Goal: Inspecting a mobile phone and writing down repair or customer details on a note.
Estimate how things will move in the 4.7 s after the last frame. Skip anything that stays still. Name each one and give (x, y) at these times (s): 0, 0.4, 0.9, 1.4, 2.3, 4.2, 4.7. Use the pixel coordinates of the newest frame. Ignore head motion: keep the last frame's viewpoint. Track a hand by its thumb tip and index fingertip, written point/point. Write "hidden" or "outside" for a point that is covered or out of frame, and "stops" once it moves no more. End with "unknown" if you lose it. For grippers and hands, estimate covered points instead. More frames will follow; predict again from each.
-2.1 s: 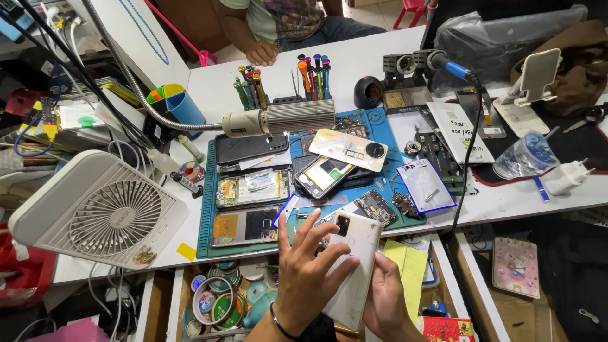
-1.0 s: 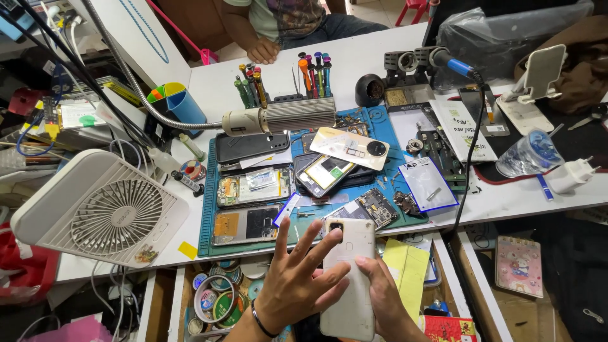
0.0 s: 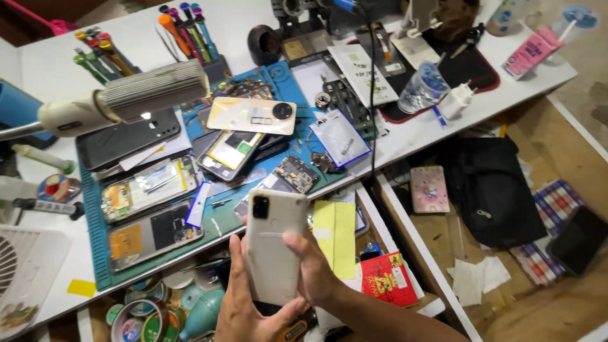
white smartphone: (275, 247) (225, 258) (196, 264) (196, 263) (196, 263) (206, 264) (199, 266)
black fabric bag: (491, 192) (491, 192) (484, 189) (568, 172) (542, 177) stops
small pink cartoon notebook: (429, 189) (429, 189) (429, 189) (429, 189) (430, 181) (448, 163) (448, 163)
left hand: (298, 301)/(228, 238) (275, 287)/(203, 246) (255, 279)/(186, 246) (257, 279)/(200, 249) (255, 276)/(192, 248) (258, 280)/(179, 259) (253, 283)/(175, 260)
right hand: (286, 235)/(256, 213) (307, 247)/(267, 227) (465, 202)/(505, 162) (576, 174)/(572, 170) (432, 210)/(424, 176) (469, 302)/(452, 290) (472, 307)/(469, 314)

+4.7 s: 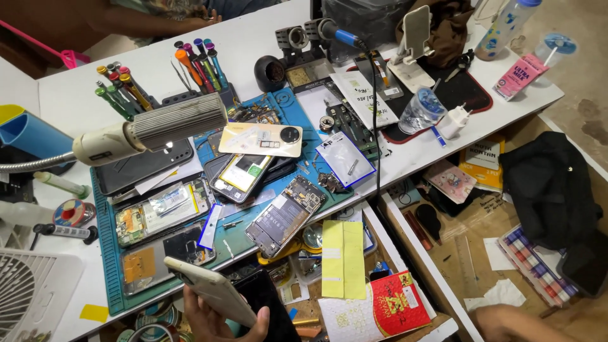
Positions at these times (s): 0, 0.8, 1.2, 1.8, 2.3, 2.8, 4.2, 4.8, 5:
white smartphone: (211, 292) (140, 308) (142, 305) (142, 304) (145, 314) (135, 315) (166, 317) (297, 302) (293, 303)
red and white packet: (374, 310) (371, 310) (367, 280) (360, 286) (362, 294) stops
blue marker pen: hidden hidden hidden hidden hidden hidden (472, 185) (260, 285) (258, 279)
left hand: (265, 308)/(186, 287) (212, 304)/(117, 310) (217, 305)/(121, 308) (218, 303)/(126, 304) (223, 307)/(129, 305) (215, 304)/(117, 302) (237, 318)/(154, 294) outside/(257, 289) outside/(259, 285)
right hand: (484, 327)/(482, 336) outside/(300, 321) (348, 297)/(330, 288) (316, 327)/(299, 304) outside outside (498, 219)/(491, 217) (325, 301)/(322, 300) (307, 329)/(301, 295)

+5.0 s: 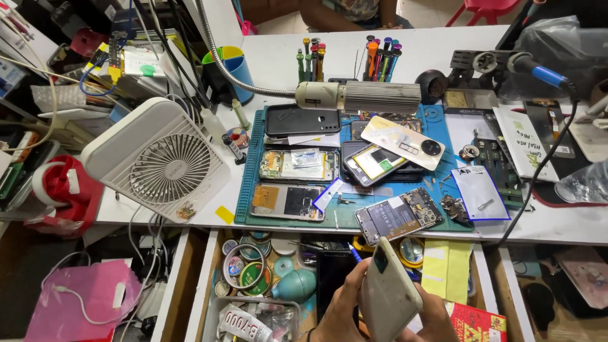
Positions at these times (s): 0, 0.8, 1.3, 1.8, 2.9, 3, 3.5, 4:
white smartphone: (389, 289) (365, 256) (367, 244) (365, 239) (366, 250) stops
blue marker pen: (356, 255) (450, 280) (404, 246) (505, 236) (409, 264) (411, 266) (405, 265) (404, 264)
left hand: (394, 333)/(372, 256) (393, 303)/(339, 236) (347, 248)/(346, 234) (360, 240)/(353, 215) (362, 254)/(359, 233) stops
right hand: (387, 320)/(388, 290) (439, 273)/(433, 258) (385, 243)/(371, 224) (545, 232)/(502, 206) (376, 249)/(378, 250) (376, 249)/(380, 251) (373, 249)/(376, 249) (372, 249)/(375, 251)

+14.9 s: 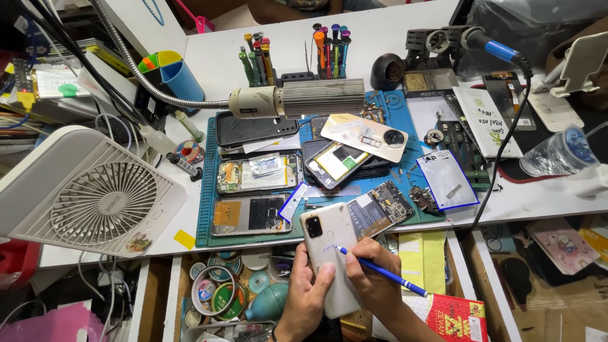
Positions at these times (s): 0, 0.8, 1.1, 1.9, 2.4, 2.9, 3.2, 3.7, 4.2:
blue marker pen: (382, 272) (382, 271) (384, 272) (384, 272) (385, 272) (386, 273) (396, 274) (394, 270) (390, 269)
right hand: (348, 255)/(354, 259) (349, 254)/(354, 257) (351, 255)/(355, 258) (351, 255)/(357, 259) (352, 255)/(357, 257) (354, 255)/(360, 260) (362, 256)/(367, 261) (364, 252)/(366, 245) (356, 252)/(359, 249)

